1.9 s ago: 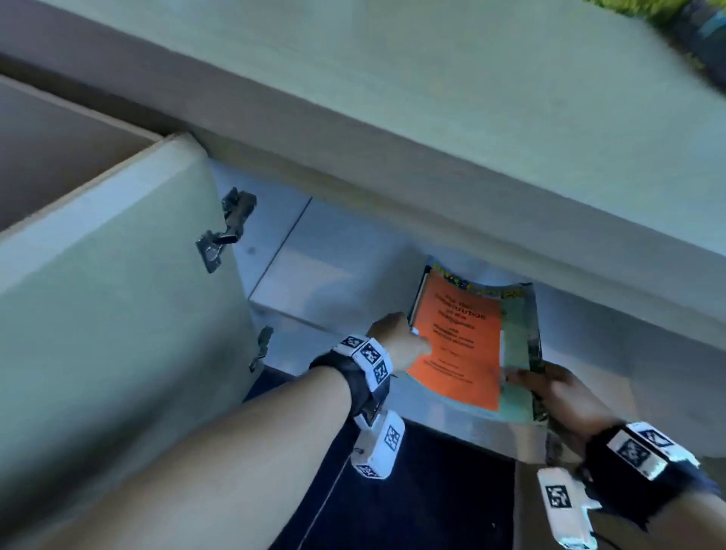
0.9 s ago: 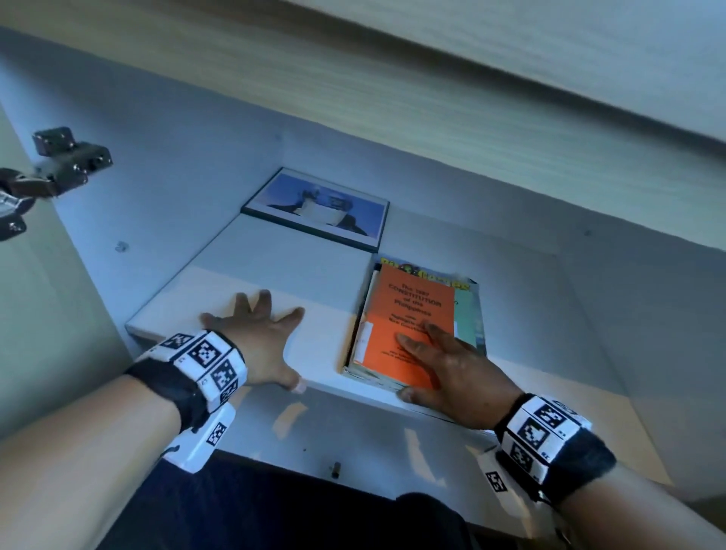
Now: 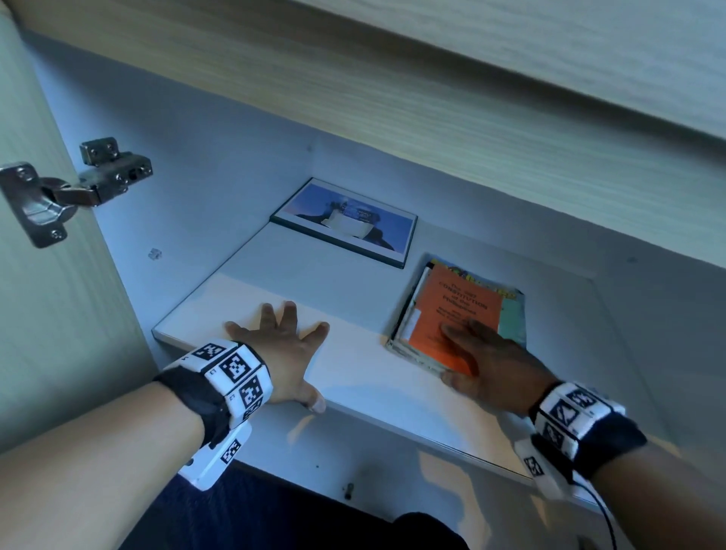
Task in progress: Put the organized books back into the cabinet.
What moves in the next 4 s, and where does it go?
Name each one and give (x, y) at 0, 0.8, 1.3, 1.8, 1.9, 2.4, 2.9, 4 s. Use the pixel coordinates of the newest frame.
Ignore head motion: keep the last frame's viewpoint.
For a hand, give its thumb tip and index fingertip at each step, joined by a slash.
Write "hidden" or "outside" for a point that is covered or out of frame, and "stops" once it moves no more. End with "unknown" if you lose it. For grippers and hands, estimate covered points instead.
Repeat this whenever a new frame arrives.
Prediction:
stack of thin books with orange cover: (459, 321) (451, 263) hidden hidden hidden hidden hidden hidden
purple IELTS Prep Plus books: hidden hidden outside outside outside outside (651, 93) (567, 130)
left hand: (324, 407)/(321, 324) (321, 409)/(319, 326) (287, 547)/(300, 447) unknown
right hand: (439, 373)/(447, 323) (436, 307)/(439, 271) outside/(333, 536) outside outside outside outside outside

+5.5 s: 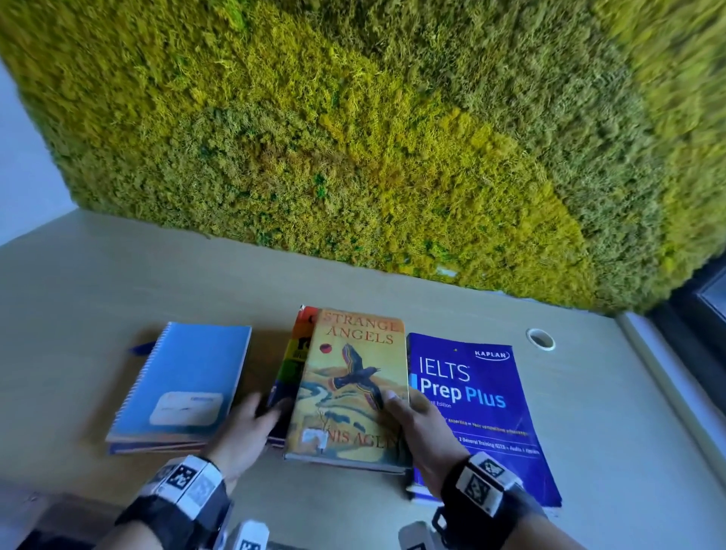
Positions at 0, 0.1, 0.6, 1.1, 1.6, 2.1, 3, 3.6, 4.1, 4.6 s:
purple IELTS Prep Plus books: (479, 414) (479, 414) (479, 414) (479, 414) (479, 414) (479, 414) (479, 414) (479, 414) (444, 501) outside
yellow Strange Angels book: (352, 386) (358, 385) (442, 383) (498, 428) (486, 408) (344, 374) (375, 320) (488, 392) (435, 377) (432, 410)
rainbow LGBTQ+ History book: (293, 363) (294, 364) (381, 356) (451, 399) (501, 414) (501, 414) (501, 414) (501, 414) (521, 467) outside
blue Christopher Reich book: (305, 299) (305, 299) (305, 299) (305, 299) (305, 299) (305, 299) (372, 406) (491, 478) (449, 469) (451, 530)
left hand: (295, 393)/(285, 395) (300, 391)/(282, 398) (383, 399)/(373, 387) (453, 441)/(426, 437) (470, 440)/(467, 435) (312, 392)/(303, 367) (342, 352)/(332, 343) (456, 385)/(458, 389) (474, 390)/(495, 403) (505, 518)/(492, 488)
right hand: (383, 392)/(376, 395) (391, 391)/(382, 399) (482, 395)/(473, 399) (545, 427)/(545, 439) (540, 402)/(537, 416) (372, 385)/(380, 391) (422, 355)/(414, 346) (576, 413)/(545, 406) (551, 402)/(516, 396) (614, 501)/(564, 466)

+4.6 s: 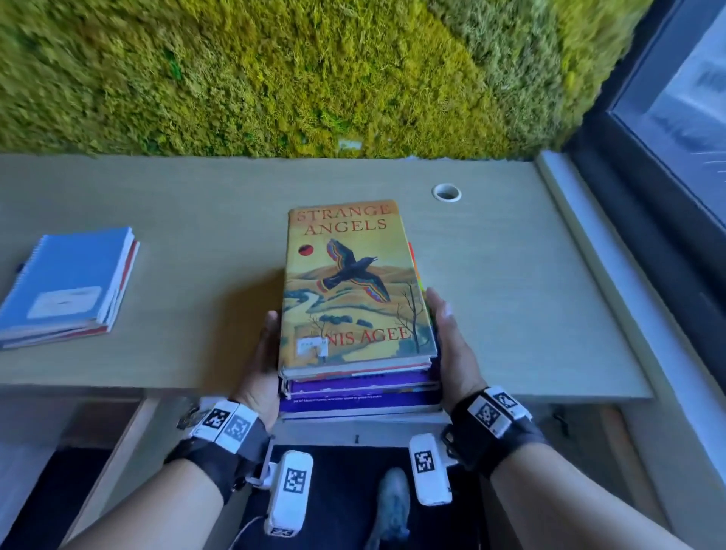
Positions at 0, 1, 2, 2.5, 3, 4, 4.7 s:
purple IELTS Prep Plus books: (360, 405) outside (438, 465) (451, 455) (450, 449) (452, 436) (451, 440)
yellow Strange Angels book: (354, 286) outside (477, 377) (474, 364) (472, 364) (468, 357) (472, 362)
rainbow LGBTQ+ History book: (363, 387) (255, 546) (446, 438) (455, 428) (452, 425) stops
blue Christopher Reich book: (357, 373) hidden (468, 420) (467, 402) (463, 398) stops
left hand: (285, 318)/(327, 313) outside/(282, 548) (426, 391)/(435, 374) (428, 392)/(431, 386) (424, 427)/(426, 399) (420, 422)/(418, 394) (424, 417)/(421, 397)
right hand: (437, 299)/(420, 289) outside (493, 421)/(485, 409) (499, 416)/(490, 410) (468, 434)/(483, 410) (467, 433)/(490, 408) (483, 426)/(491, 415)

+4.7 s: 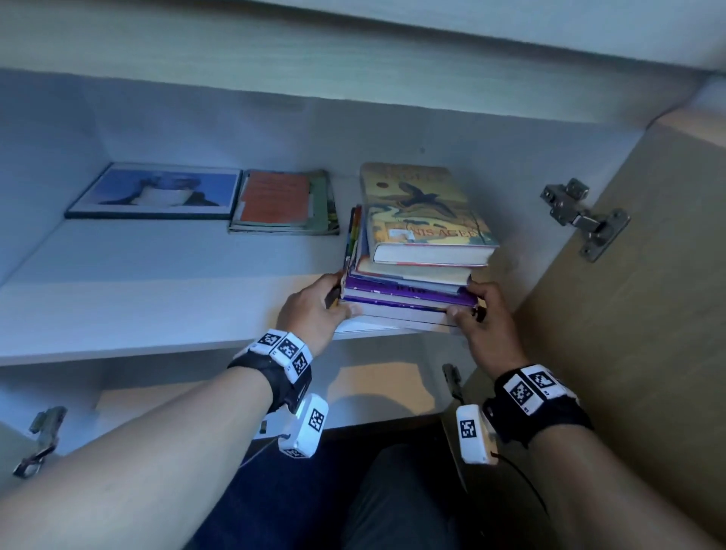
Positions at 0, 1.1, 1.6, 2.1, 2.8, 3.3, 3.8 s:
blue Christopher Reich book: (413, 273) (415, 289) (413, 287) (412, 280) stops
left hand: (358, 304)/(351, 276) (365, 298)/(356, 264) (362, 295)/(354, 268) (368, 272)/(358, 259) (375, 252)/(367, 230) (340, 328)/(318, 286) (338, 327)/(321, 289)
right hand: (451, 306)/(461, 288) (435, 309)/(454, 285) (445, 300)/(453, 279) (451, 286)/(448, 282) (461, 262)/(478, 228) (401, 340)/(415, 329) (390, 332)/(398, 335)

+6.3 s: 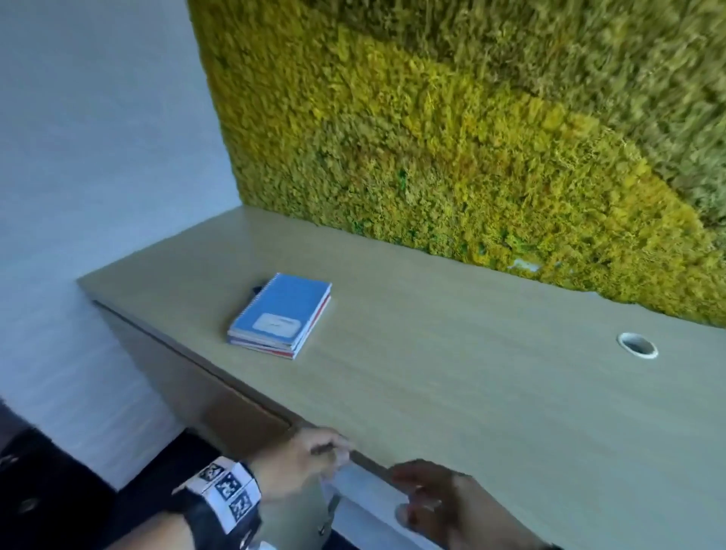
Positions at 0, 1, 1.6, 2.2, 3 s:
stack of notebooks with blue spiral cover: (281, 314) (263, 301) (309, 305) (345, 372) outside
left hand: (349, 455)/(355, 456) (260, 307)/(240, 312) (295, 336)/(294, 299) (312, 418)/(316, 377) outside
right hand: (441, 510)/(424, 471) (290, 306)/(309, 313) (345, 331)/(344, 309) (377, 417)/(380, 407) outside

